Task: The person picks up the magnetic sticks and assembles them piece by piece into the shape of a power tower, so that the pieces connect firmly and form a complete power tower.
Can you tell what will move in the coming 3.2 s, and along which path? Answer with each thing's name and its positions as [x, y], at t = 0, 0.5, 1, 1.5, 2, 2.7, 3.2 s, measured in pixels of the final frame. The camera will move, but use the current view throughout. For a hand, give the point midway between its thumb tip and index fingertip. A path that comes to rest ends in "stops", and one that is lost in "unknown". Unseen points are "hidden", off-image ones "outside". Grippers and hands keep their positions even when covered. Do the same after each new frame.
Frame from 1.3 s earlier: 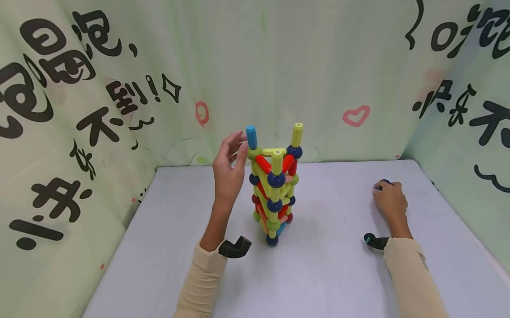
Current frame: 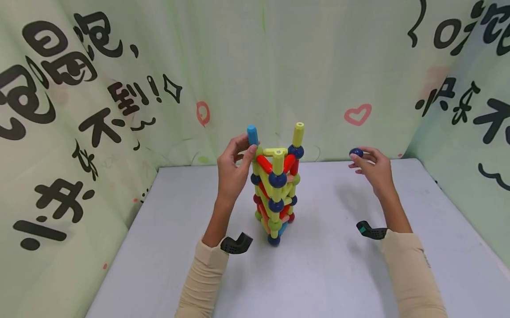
dark blue magnetic ball: [356, 155] [315, 114] [303, 116] [284, 119] [275, 129] stops
light blue magnetic stick: [253, 136] [253, 136] [252, 136] [262, 136] [265, 138] [264, 143] [264, 144]
yellow-green magnetic stick: [298, 134] [298, 134] [298, 134] [289, 135] [286, 139] [288, 144] [288, 144]
left hand: [260, 142] [261, 142] [258, 139] [266, 139] [270, 141] stops
right hand: [360, 152] [322, 116] [308, 123] [294, 133] [298, 142] [284, 161] [281, 160]

